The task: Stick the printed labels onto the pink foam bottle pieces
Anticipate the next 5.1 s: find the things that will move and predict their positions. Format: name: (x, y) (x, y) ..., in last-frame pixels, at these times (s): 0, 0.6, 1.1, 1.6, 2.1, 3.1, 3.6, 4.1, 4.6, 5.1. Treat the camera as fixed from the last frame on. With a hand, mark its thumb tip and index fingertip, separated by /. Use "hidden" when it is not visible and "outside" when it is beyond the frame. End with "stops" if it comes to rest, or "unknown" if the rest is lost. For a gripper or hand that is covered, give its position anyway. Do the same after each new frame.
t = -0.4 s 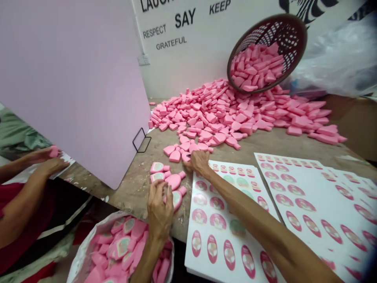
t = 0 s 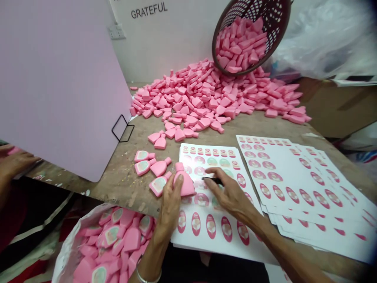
small black label-lifting tool: (214, 180) (235, 201) (235, 202) (239, 208) (235, 209) (225, 190) (185, 134) (230, 181) stops
pink foam bottle: (184, 183) (208, 209) (209, 208) (209, 208) (208, 207) (207, 209) (160, 196) (164, 202) stops
pink foam bottle: (180, 135) (180, 135) (180, 135) (180, 135) (180, 135) (180, 135) (179, 136) (191, 157) (209, 191) (209, 191)
pale green printed label: (217, 204) (217, 204) (220, 204) (214, 210) (210, 209) (209, 211) (184, 206) (164, 202) stops
left hand: (185, 180)/(184, 177) (218, 203)/(214, 200) (217, 203)/(213, 199) (197, 191)/(209, 194) (194, 191)/(213, 194) (221, 217)/(215, 202) (152, 179)/(147, 169) unknown
right hand: (203, 184)/(203, 178) (230, 200)/(231, 199) (227, 201)/(231, 201) (226, 204)/(222, 196) (222, 205)/(218, 202) (214, 196)/(216, 181) (180, 133)/(185, 139) (217, 182)/(215, 184) (228, 184)/(228, 185) (223, 182)/(226, 183)

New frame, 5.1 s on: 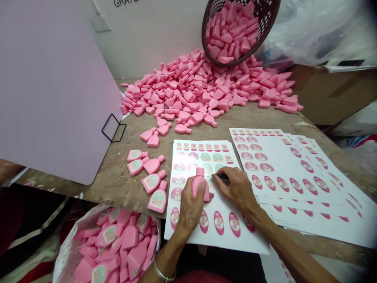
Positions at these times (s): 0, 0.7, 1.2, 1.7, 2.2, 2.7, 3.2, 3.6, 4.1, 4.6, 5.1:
small black label-lifting tool: (220, 176) (224, 180) (224, 179) (230, 183) (223, 187) (222, 186) (216, 175) (165, 140) (194, 150) (238, 165) (240, 179)
pink foam bottle: (200, 186) (200, 187) (201, 186) (200, 187) (199, 188) (199, 187) (204, 193) (134, 177) stops
pink foam bottle: (153, 141) (153, 141) (153, 141) (153, 141) (153, 141) (153, 141) (153, 141) (153, 141) (173, 156) (211, 186) (218, 187)
pale green printed label: (208, 181) (208, 181) (210, 181) (206, 184) (200, 190) (199, 190) (202, 197) (176, 188) (150, 180) (132, 174) (132, 174)
right hand: (214, 176)/(217, 177) (220, 178)/(222, 182) (214, 178)/(221, 180) (215, 179)/(216, 177) (209, 185)/(207, 183) (208, 185)/(207, 182) (203, 182)/(209, 163) (158, 146)/(166, 140) unknown

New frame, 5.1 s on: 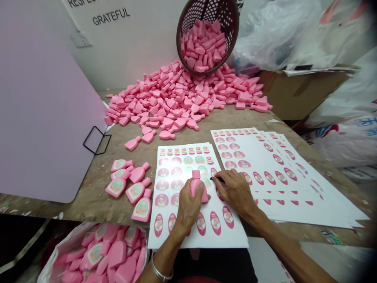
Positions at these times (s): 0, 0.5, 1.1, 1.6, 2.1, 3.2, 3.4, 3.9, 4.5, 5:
small black label-lifting tool: (218, 178) (218, 181) (220, 181) (216, 178) (222, 180) (212, 190) (216, 187) (212, 191) (211, 191) (208, 179)
pale green printed label: (207, 183) (207, 183) (207, 183) (206, 181) (199, 183) (190, 192) (194, 188) (190, 192) (190, 193) (195, 196)
left hand: (204, 181)/(203, 183) (203, 183)/(202, 185) (203, 180)/(202, 185) (203, 181)/(202, 185) (176, 177)/(194, 178) (172, 178)/(192, 177) (171, 178)/(191, 176) (172, 178)/(192, 178) (174, 179)/(193, 180) (198, 203)/(196, 189)
right hand: (214, 178)/(215, 179) (215, 180)/(216, 181) (215, 180)/(217, 183) (208, 178)/(214, 179) (207, 178)/(209, 175) (196, 189)/(196, 185) (200, 187)/(200, 180) (195, 190)/(198, 184) (195, 190)/(198, 184) (191, 189)/(198, 169)

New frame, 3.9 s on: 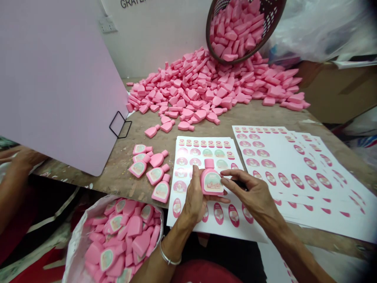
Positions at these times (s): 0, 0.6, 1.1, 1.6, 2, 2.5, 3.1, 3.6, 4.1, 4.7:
small black label-lifting tool: (239, 183) (237, 183) (234, 171) (217, 171) (199, 128) (208, 155) (238, 160) (236, 161) (256, 160) (242, 169)
pink foam bottle: (211, 181) (212, 180) (216, 183) (202, 185) (155, 165) (157, 147) stops
pink foam bottle: (184, 126) (184, 126) (184, 126) (184, 126) (184, 126) (192, 178) (213, 166) stops
pale green printed label: (213, 182) (213, 182) (218, 186) (202, 185) (177, 164) (157, 147) stops
pale green printed label: (222, 164) (222, 164) (222, 164) (222, 164) (222, 164) (222, 164) (222, 164) (225, 164) (231, 156) (215, 168)
left hand: (197, 164)/(216, 168) (201, 165)/(218, 170) (227, 191)/(222, 178) (199, 175)/(203, 174) (159, 159)/(154, 158) (194, 166)/(193, 162) (225, 156)/(220, 160) (223, 155)/(220, 160) (212, 150)/(220, 158) (201, 153)/(222, 159)
right hand: (221, 179)/(221, 174) (221, 179)/(222, 175) (216, 178)/(223, 160) (204, 187)/(207, 165) (192, 133)/(196, 129) (204, 162)/(199, 157) (233, 159)/(233, 159) (230, 161)/(232, 162) (240, 155)/(241, 157) (226, 166)/(223, 162)

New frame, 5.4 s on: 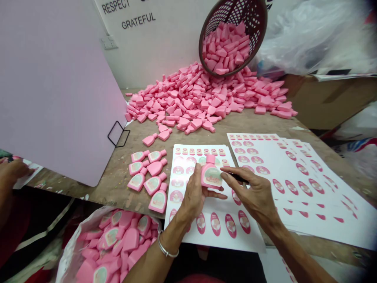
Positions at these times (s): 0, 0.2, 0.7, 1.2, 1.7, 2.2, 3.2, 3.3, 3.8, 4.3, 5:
small black label-lifting tool: (237, 177) (242, 178) (241, 178) (236, 178) (235, 178) (236, 171) (213, 130) (212, 128) (190, 146) (153, 170) (172, 183)
pink foam bottle: (153, 185) (153, 185) (153, 185) (153, 185) (153, 185) (153, 185) (153, 185) (153, 185) (153, 185) (113, 202) hidden
pink foam bottle: (158, 201) (158, 201) (158, 201) (158, 201) (158, 201) (158, 201) (158, 201) (158, 201) (158, 201) (132, 205) hidden
pink foam bottle: (155, 156) (155, 156) (155, 156) (155, 156) (155, 156) (155, 156) (155, 156) (155, 156) (155, 156) (145, 164) hidden
pink foam bottle: (211, 175) (213, 176) (209, 175) (209, 176) (209, 176) (203, 176) (163, 177) (159, 173) (158, 175) (141, 186) hidden
pink foam bottle: (207, 125) (207, 125) (207, 125) (207, 125) (207, 125) (207, 125) (207, 125) (207, 124) (213, 138) stops
pink foam bottle: (155, 168) (155, 168) (155, 168) (155, 168) (155, 168) (155, 168) (155, 168) (155, 168) (155, 168) (142, 175) hidden
pale green printed label: (152, 184) (152, 184) (152, 184) (152, 184) (152, 184) (152, 184) (152, 184) (152, 184) (152, 184) (120, 200) hidden
pale green printed label: (158, 200) (158, 200) (158, 200) (158, 200) (158, 200) (158, 200) (158, 200) (158, 200) (158, 200) (132, 204) hidden
pale green printed label: (154, 156) (154, 156) (154, 156) (154, 156) (154, 156) (154, 156) (154, 156) (154, 156) (154, 156) (144, 163) hidden
pale green printed label: (213, 176) (216, 177) (216, 175) (211, 176) (211, 177) (205, 177) hidden hidden hidden hidden hidden
left hand: (198, 163)/(218, 171) (202, 164)/(219, 172) (194, 164)/(216, 170) (196, 164)/(218, 173) (195, 164)/(217, 170) (212, 175)/(212, 169) (164, 181)/(161, 172) (160, 178)/(158, 169) (129, 155)/(133, 152) (123, 157)/(129, 159) (65, 224)/(82, 222)
right hand: (224, 174)/(222, 169) (225, 174)/(223, 170) (224, 173)/(222, 169) (219, 174)/(218, 170) (219, 174)/(218, 170) (219, 172)/(226, 162) (209, 128)/(214, 128) (210, 129)/(213, 130) (186, 159)/(187, 142) (153, 187)/(150, 168) (165, 188)/(163, 184)

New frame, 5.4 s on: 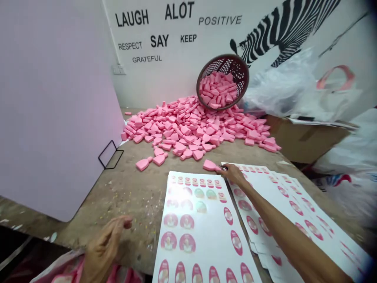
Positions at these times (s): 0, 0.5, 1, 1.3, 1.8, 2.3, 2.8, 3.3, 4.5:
small black label-lifting tool: (224, 167) (217, 201) (213, 203) (214, 203) (214, 199) (214, 203) (212, 199) (211, 200) (216, 213)
pink foam bottle: (210, 166) (201, 223) (193, 210) (194, 210) (194, 210) (193, 210) (193, 210) (193, 209) (194, 219)
pale green printed label: (201, 207) (201, 207) (201, 207) (201, 207) (201, 207) (201, 207) (201, 207) (203, 205) (197, 221)
left hand: (123, 226)/(130, 223) (210, 217)/(211, 221) (200, 202)/(197, 204) (200, 202)/(197, 204) (199, 203)/(197, 205) (198, 203)/(196, 205) (198, 202)/(196, 206) (198, 202)/(196, 205) (183, 203)/(201, 206)
right hand: (218, 167)/(221, 167) (218, 214)/(209, 202) (211, 202)/(211, 203) (211, 202)/(212, 205) (209, 199)/(210, 200) (209, 202)/(210, 203) (207, 199)/(209, 201) (204, 201)/(208, 200) (203, 214)/(201, 207)

